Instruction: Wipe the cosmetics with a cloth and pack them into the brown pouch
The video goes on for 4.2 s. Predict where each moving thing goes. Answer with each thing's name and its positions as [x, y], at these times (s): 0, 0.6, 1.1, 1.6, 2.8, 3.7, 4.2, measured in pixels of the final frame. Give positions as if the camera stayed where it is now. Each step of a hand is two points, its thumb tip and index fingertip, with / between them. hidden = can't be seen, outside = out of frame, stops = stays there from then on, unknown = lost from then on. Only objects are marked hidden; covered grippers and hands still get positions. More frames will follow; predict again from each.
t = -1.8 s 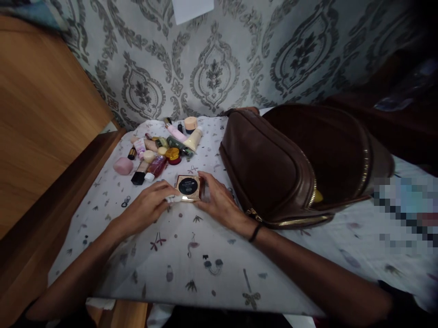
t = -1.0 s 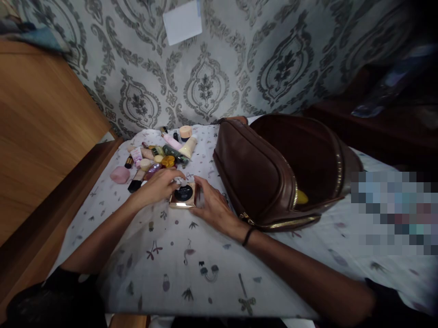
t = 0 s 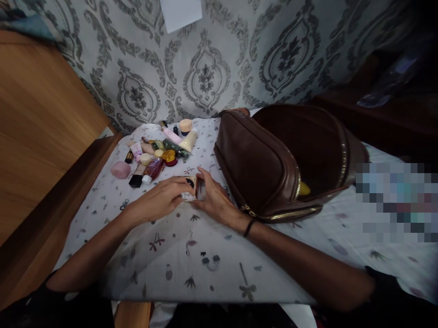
white wiping cloth: [186, 195] [169, 189] [178, 177] [182, 191] [175, 189] [180, 185] [164, 181]
left hand: [180, 196]/[196, 198] [165, 189]/[176, 187] [174, 179]/[183, 177] [175, 190]/[189, 192] [169, 189]/[181, 190] [174, 187]/[184, 186] [171, 184]/[173, 177]

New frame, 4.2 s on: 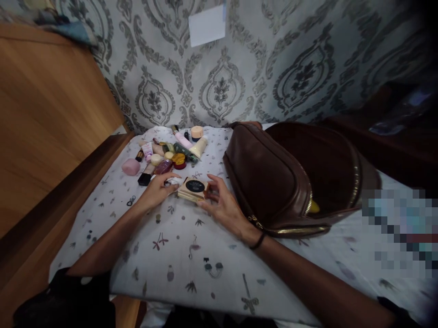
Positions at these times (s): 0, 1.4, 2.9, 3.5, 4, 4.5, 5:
gold square compact with glitter lid: [194, 189] [196, 189] [197, 193] [197, 199] [198, 201] [207, 208] [203, 194]
white wiping cloth: [173, 182] [175, 188] [175, 181] [181, 184] [184, 185] [201, 201] [186, 187]
left hand: [180, 185]/[182, 179] [185, 184]/[184, 183] [181, 182]/[184, 173] [182, 187]/[188, 178] [183, 189]/[190, 181] [194, 204]/[205, 194] [186, 191]/[193, 180]
right hand: [197, 202]/[204, 175] [199, 198]/[204, 203] [204, 200]/[199, 189] [202, 204]/[197, 192] [200, 211]/[201, 206] [204, 206]/[203, 207] [205, 200]/[204, 193]

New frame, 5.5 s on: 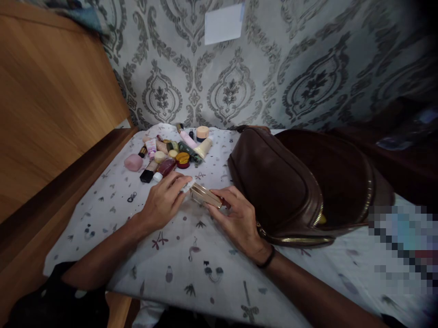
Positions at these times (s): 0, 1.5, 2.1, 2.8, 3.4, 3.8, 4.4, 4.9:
gold square compact with glitter lid: [206, 197] [211, 206] [206, 194] [204, 195] [210, 200] [204, 204] [202, 214] [198, 216]
white wiping cloth: [188, 186] [207, 198] [185, 183] [188, 184] [203, 198] [200, 194] [203, 206] [201, 212]
left hand: [185, 189]/[194, 179] [203, 201]/[210, 193] [188, 187]/[193, 177] [187, 188]/[194, 179] [197, 201]/[209, 192] [196, 197]/[207, 187] [200, 208]/[212, 204] [195, 214]/[209, 208]
right hand: [210, 201]/[207, 194] [205, 208]/[206, 206] [209, 200]/[207, 194] [210, 202]/[206, 192] [206, 204]/[202, 198] [199, 205]/[201, 185] [221, 185]/[197, 198] [208, 192]/[196, 196]

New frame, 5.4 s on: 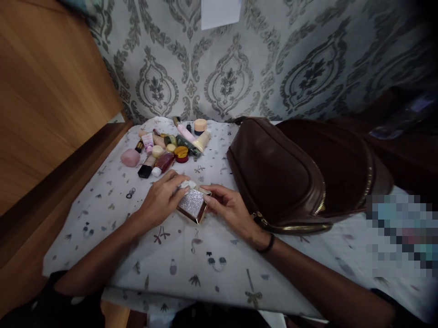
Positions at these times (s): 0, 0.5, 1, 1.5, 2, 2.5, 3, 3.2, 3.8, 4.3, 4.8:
gold square compact with glitter lid: [194, 204] [193, 200] [194, 200] [203, 209] [195, 203] [197, 200] [196, 199] [198, 201] [198, 194] [199, 184] [208, 191]
white wiping cloth: [187, 185] [175, 196] [173, 199] [206, 198] [181, 195] [179, 202] [190, 211] [197, 203] [171, 192] [187, 187] [203, 206]
left hand: [186, 186]/[192, 183] [177, 197]/[182, 195] [176, 200]/[182, 197] [204, 199]/[215, 196] [185, 197]/[192, 192] [179, 205]/[182, 200] [189, 216]/[195, 208] [194, 203]/[200, 196] [176, 193]/[176, 188] [189, 191]/[193, 176] [203, 208]/[214, 195]
right hand: [202, 197]/[197, 190] [204, 193]/[199, 188] [206, 189]/[198, 189] [211, 188]/[200, 194] [206, 193]/[198, 191] [206, 189]/[201, 192] [205, 191]/[200, 190] [205, 194]/[198, 191] [210, 188]/[206, 188] [209, 190]/[208, 183] [213, 188]/[209, 180]

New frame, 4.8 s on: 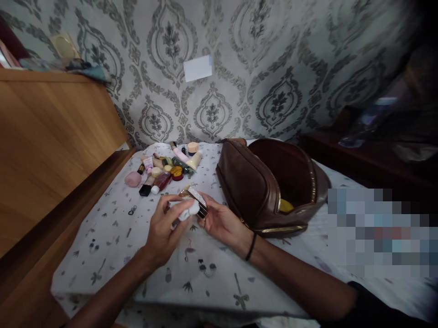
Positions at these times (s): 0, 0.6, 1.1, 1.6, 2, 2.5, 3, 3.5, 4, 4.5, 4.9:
gold square compact with glitter lid: [196, 201] [199, 208] [196, 202] [221, 203] [286, 208] [321, 148] hidden hidden hidden hidden hidden
white wiping cloth: [188, 210] [178, 201] [180, 200] [182, 194] [225, 188] [222, 173] [200, 193] [200, 197] [202, 201] stops
left hand: [188, 213]/[195, 200] [187, 196]/[182, 188] [192, 195]/[182, 187] [199, 198]/[183, 177] [248, 187]/[221, 170] [241, 166]/[220, 159] [214, 191]/[202, 185] [212, 195]/[202, 189] [213, 199]/[204, 192] [215, 199]/[206, 194] [217, 199]/[208, 194]
right hand: [200, 199]/[198, 192] [199, 203]/[196, 202] [199, 196]/[187, 206] [232, 222]/[204, 206] [290, 236]/[279, 201] [328, 160]/[321, 127] [283, 163]/[274, 151] [272, 165]/[264, 160] [279, 168]/[267, 163] stops

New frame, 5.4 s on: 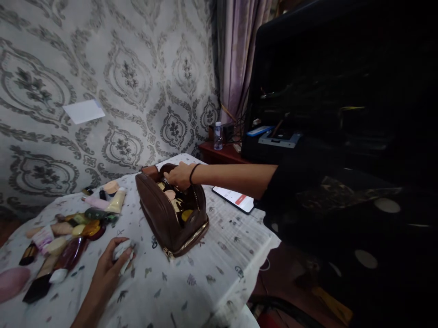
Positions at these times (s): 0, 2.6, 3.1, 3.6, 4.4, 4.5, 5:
white wiping cloth: [123, 252] [120, 250] [114, 247] [18, 249] [71, 204] [78, 210] [47, 229]
left hand: [133, 248]/[127, 241] [129, 250]/[126, 244] [123, 246]/[119, 242] [26, 234]/[20, 238] [73, 198]/[71, 197] [81, 206]/[80, 205] [55, 221]/[53, 222]

